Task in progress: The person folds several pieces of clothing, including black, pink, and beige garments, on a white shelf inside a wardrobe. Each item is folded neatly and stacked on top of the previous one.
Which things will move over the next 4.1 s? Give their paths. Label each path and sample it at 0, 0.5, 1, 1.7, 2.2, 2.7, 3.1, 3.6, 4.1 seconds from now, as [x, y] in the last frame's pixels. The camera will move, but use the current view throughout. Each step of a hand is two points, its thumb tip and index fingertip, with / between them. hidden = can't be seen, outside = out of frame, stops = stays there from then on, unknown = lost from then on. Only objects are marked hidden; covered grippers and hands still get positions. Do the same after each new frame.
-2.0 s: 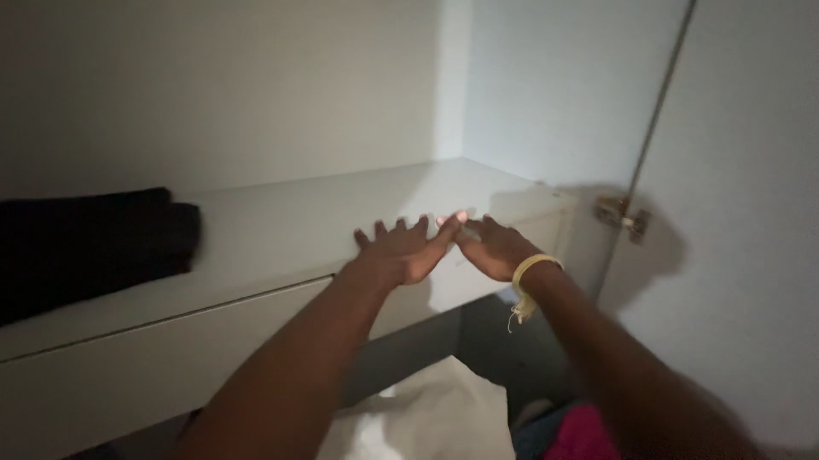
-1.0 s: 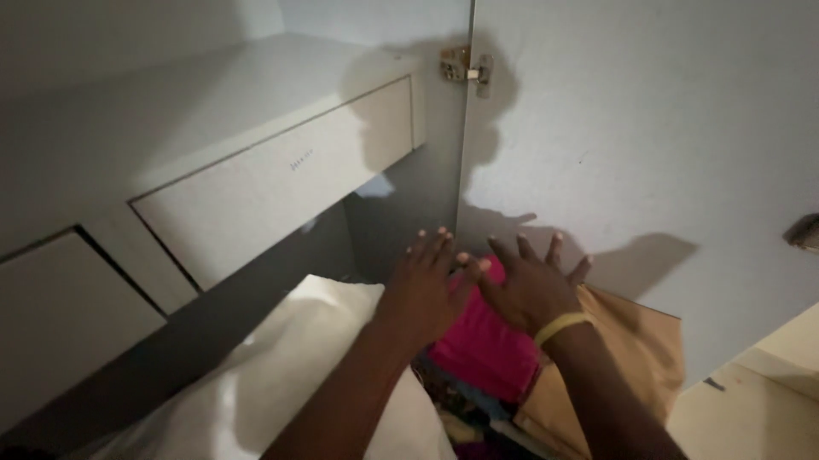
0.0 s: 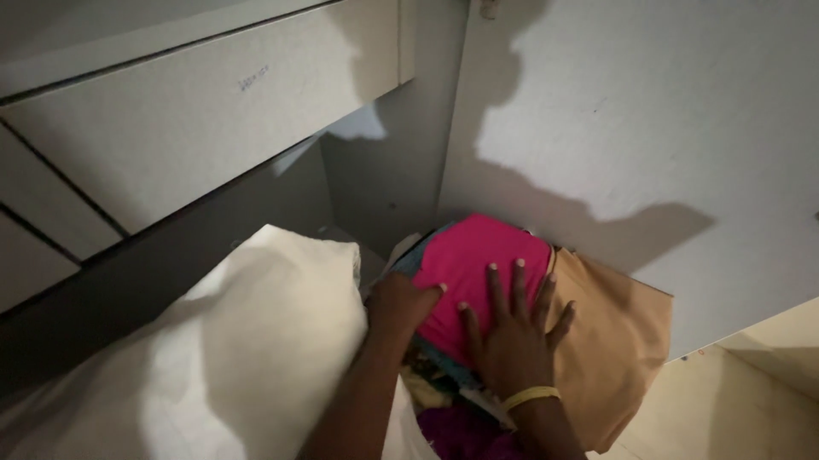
pink folded garment: [479, 281] [484, 269] [508, 250] [491, 210] [497, 215] [503, 204] [424, 113] outside outside
left hand: [445, 292]/[417, 295] [444, 266]/[440, 269] [441, 247]/[450, 242] [452, 238]/[450, 244] [425, 217]/[439, 235] [404, 197]/[408, 223] [321, 97]/[308, 132] outside outside
right hand: [463, 312]/[494, 267] [452, 310]/[482, 269] [496, 294]/[506, 254] [517, 214]/[500, 215] [556, 166]/[518, 198] [599, 172]/[570, 198] [577, 137]/[541, 159] outside outside

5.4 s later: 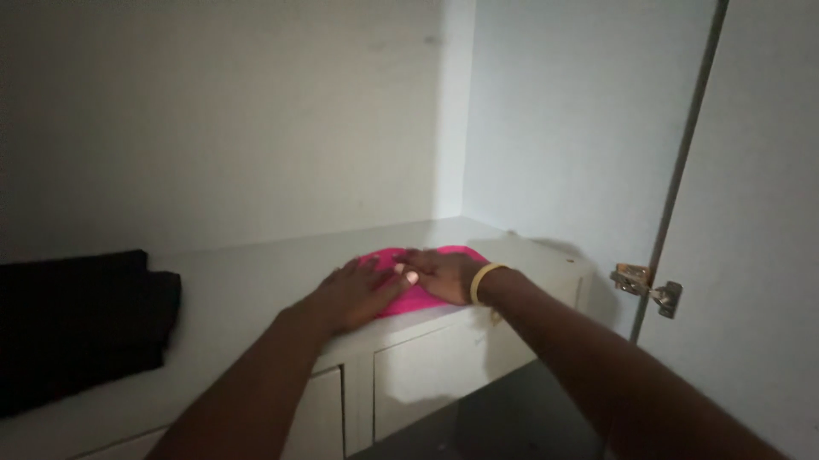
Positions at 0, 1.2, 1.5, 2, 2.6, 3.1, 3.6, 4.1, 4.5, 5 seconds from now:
pink folded garment: [416, 281] [443, 275] [444, 239] [429, 229] [425, 281] [407, 278] [411, 268] [421, 269] [413, 265] [397, 272]
left hand: [408, 282]/[393, 265] [386, 317]/[372, 306] [373, 231]/[372, 236] [348, 190]/[352, 209] [395, 288]/[365, 254] [401, 310]/[371, 281] [397, 303]/[369, 275] [419, 312]/[377, 283] [399, 283]/[369, 271] [366, 273]/[337, 271]
right hand: [405, 272]/[402, 256] [512, 262]/[506, 254] [506, 213]/[500, 201] [499, 187]/[492, 186] [485, 238]/[486, 241] [453, 291]/[445, 272] [453, 280]/[455, 265] [455, 273]/[483, 270] [448, 266]/[475, 254] [425, 272]/[459, 259]

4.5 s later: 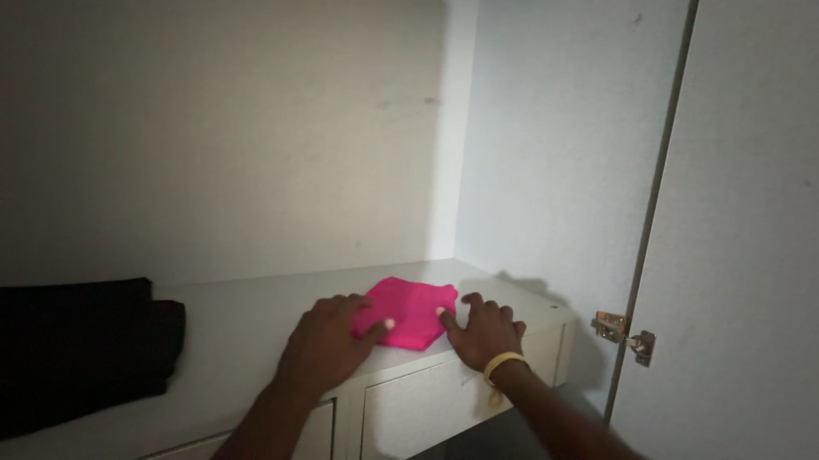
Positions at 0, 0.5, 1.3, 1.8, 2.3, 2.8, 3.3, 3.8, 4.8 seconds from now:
pink folded garment: [407, 312] [391, 318] [377, 319] [362, 326] [357, 341] [323, 334] [233, 297] [77, 304] [30, 306]
left hand: [393, 331]/[365, 317] [362, 319]/[334, 315] [361, 318]/[335, 315] [340, 317]/[332, 306] [340, 325]/[321, 329] [300, 326]/[281, 321] [210, 292]/[202, 282] [81, 271]/[96, 241] [45, 307]/[8, 301]
right hand: [440, 314]/[465, 302] [418, 319]/[450, 306] [383, 342]/[412, 333] [373, 328]/[400, 305] [365, 321]/[390, 317] [343, 302]/[335, 277] [249, 274]/[251, 266] [139, 318]/[142, 301] [36, 329]/[47, 323]

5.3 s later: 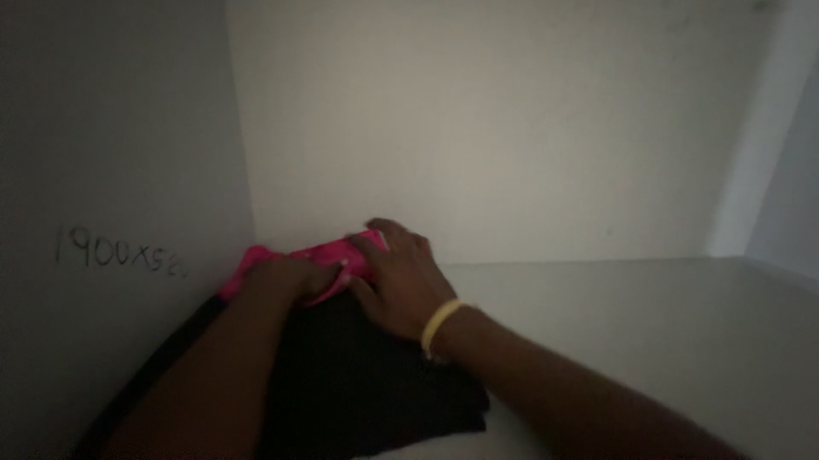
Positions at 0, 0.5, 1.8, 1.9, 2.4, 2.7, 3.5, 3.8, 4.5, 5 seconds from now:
pink folded garment: [314, 264] [317, 268] [305, 281] [305, 276] [319, 265] [303, 268] [294, 288] stops
left hand: [345, 276]/[308, 264] [349, 266]/[304, 255] [368, 263]/[357, 267] [366, 265]/[355, 268] [359, 277]/[337, 273] [343, 284]/[312, 277] [362, 302]/[305, 280] [425, 339]/[348, 301] outside/[535, 380] outside/[640, 405]
right hand: [354, 285]/[355, 241] [352, 294]/[382, 264] [364, 309]/[365, 282] [362, 304]/[369, 276] [365, 287]/[388, 264] [350, 297]/[356, 256] [391, 312]/[402, 277] [459, 362]/[457, 322] outside/[645, 407] outside/[793, 425]

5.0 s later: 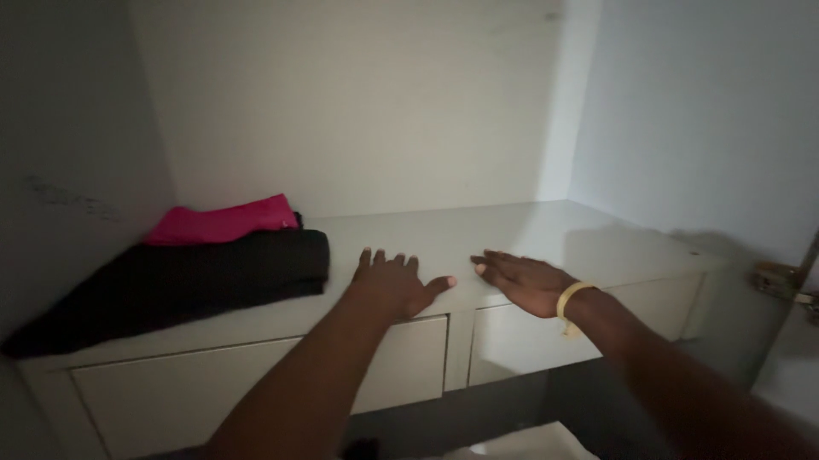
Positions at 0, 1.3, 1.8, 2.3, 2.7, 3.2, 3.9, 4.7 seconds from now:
left hand: [455, 280]/[412, 255] [768, 363]/[713, 306] outside outside outside outside outside outside
right hand: [481, 269]/[479, 257] [760, 346]/[725, 311] outside outside outside outside outside outside

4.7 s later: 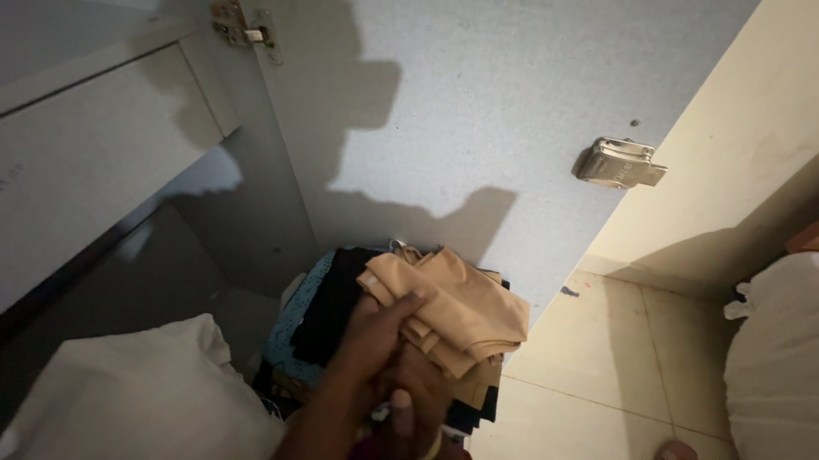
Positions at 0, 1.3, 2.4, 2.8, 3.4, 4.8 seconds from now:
beige folded garment: [445, 307] [389, 334] [382, 316] [377, 311] [124, 225] hidden
left hand: [418, 290]/[418, 277] [306, 317]/[310, 321] [255, 299]/[260, 252] [232, 304]/[248, 269] outside unknown
right hand: outside/[372, 457] [425, 341]/[408, 320] [541, 273]/[463, 275] [532, 256]/[451, 259] [355, 172]/[319, 139] outside

